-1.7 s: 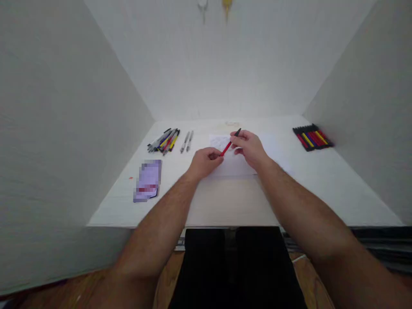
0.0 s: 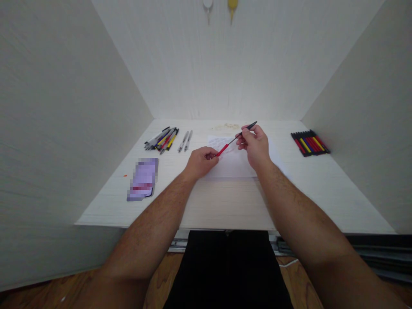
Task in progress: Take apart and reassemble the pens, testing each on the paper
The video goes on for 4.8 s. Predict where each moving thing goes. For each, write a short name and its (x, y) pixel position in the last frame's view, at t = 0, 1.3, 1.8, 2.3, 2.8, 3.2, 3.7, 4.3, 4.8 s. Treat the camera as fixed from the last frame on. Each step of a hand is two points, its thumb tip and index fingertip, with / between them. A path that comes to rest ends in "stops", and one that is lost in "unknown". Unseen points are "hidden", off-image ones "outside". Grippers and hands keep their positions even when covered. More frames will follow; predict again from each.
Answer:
red pen barrel: (222, 150) (212, 155) (215, 163) stops
black pen tip section: (251, 126) (239, 134) (235, 136) (241, 133) (226, 158) (219, 159) stops
thin pen ink refill: (234, 139) (229, 149) (226, 147) (221, 144) (217, 141) (223, 147) (222, 144) (222, 145) (231, 146)
small metal pen spring: hidden hidden hidden hidden hidden hidden (233, 145) (222, 161) (222, 161)
right hand: (243, 126)/(244, 129) (232, 136)/(235, 140) (227, 139)/(229, 142) (237, 134)/(238, 139) (226, 154)/(228, 156) (227, 143)/(229, 142) (234, 141)/(235, 141) (225, 150)/(225, 149) (229, 141)/(230, 146)

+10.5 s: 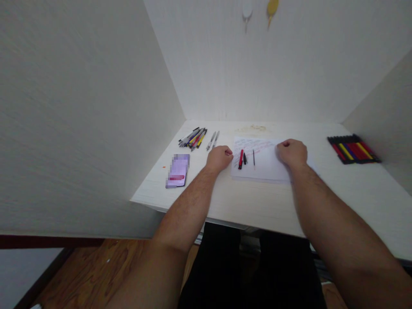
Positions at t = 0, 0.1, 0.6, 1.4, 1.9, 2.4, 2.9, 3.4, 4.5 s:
red pen barrel: (241, 160) (241, 160) (241, 158) (237, 154) (237, 155) (239, 148) (238, 145) (244, 151) (247, 151)
thin pen ink refill: (254, 158) (254, 158) (254, 158) (256, 155) (260, 152) (258, 153) (261, 144) (271, 135) (261, 139)
left hand: (230, 156)/(231, 155) (230, 155)/(232, 154) (244, 159)/(240, 155) (237, 158)/(237, 154) (234, 158)/(234, 158) (234, 153)/(234, 154) (238, 149)/(239, 147) (242, 155)/(245, 155) (244, 156)/(245, 156)
right hand: (281, 146)/(280, 147) (280, 146)/(280, 147) (260, 148)/(259, 149) (257, 156)/(257, 158) (265, 155)/(260, 152) (264, 156)/(261, 153) (265, 148)/(261, 148) (274, 131)/(278, 134) (260, 139)/(261, 141)

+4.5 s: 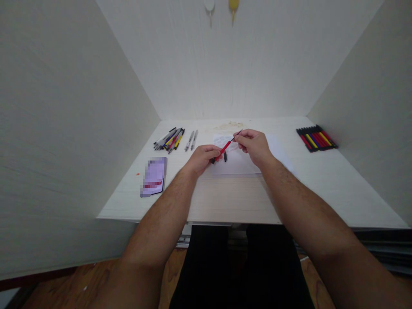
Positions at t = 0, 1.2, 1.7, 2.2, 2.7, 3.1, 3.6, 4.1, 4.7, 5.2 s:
thin pen ink refill: (236, 136) (233, 140) (232, 141) (233, 140) (232, 142) (232, 142) (232, 141) (230, 141) (223, 134) (224, 135)
right hand: (234, 137)/(236, 139) (237, 134)/(243, 135) (233, 137)/(239, 138) (235, 136)/(240, 137) (234, 138)/(239, 138) (233, 138)/(239, 139) (232, 138)/(235, 140) (230, 141)/(231, 140) (232, 155)/(228, 155) (228, 159)/(225, 155)

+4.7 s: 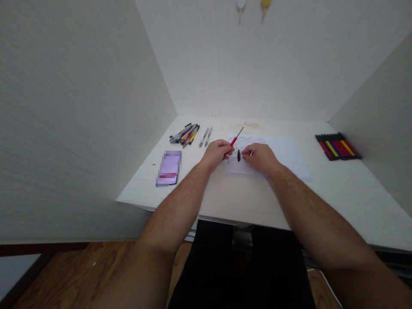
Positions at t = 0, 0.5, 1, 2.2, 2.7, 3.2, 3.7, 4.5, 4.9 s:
thin pen ink refill: (239, 133) (240, 134) (240, 136) (242, 134) (239, 134) (241, 134) (242, 134) (249, 139) (250, 139)
small metal pen spring: hidden hidden hidden (245, 159) hidden hidden hidden (261, 133) (259, 133)
right hand: (245, 155)/(241, 154) (241, 158)/(238, 154) (239, 159)/(236, 156) (252, 151)/(247, 151) (250, 157)/(251, 155) (256, 158)/(256, 158) (257, 146)/(255, 146) (264, 129)/(264, 129) (261, 131)/(262, 130)

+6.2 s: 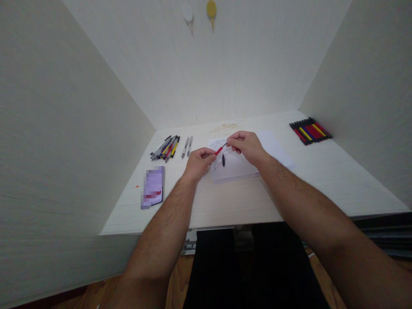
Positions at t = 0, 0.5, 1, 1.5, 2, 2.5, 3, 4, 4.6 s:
black pen tip section: (223, 160) (223, 160) (223, 160) (224, 161) (228, 160) (233, 157) (230, 146) (224, 146) (225, 146)
thin pen ink refill: (225, 144) (225, 143) (219, 136) (214, 136) (211, 135) (213, 136) (219, 136) (224, 140) (225, 140)
right hand: (227, 142)/(229, 142) (228, 137)/(230, 139) (229, 144)/(229, 143) (228, 157)/(222, 158) (228, 154)/(228, 156) (229, 159)/(231, 156) (228, 143)/(230, 141) stops

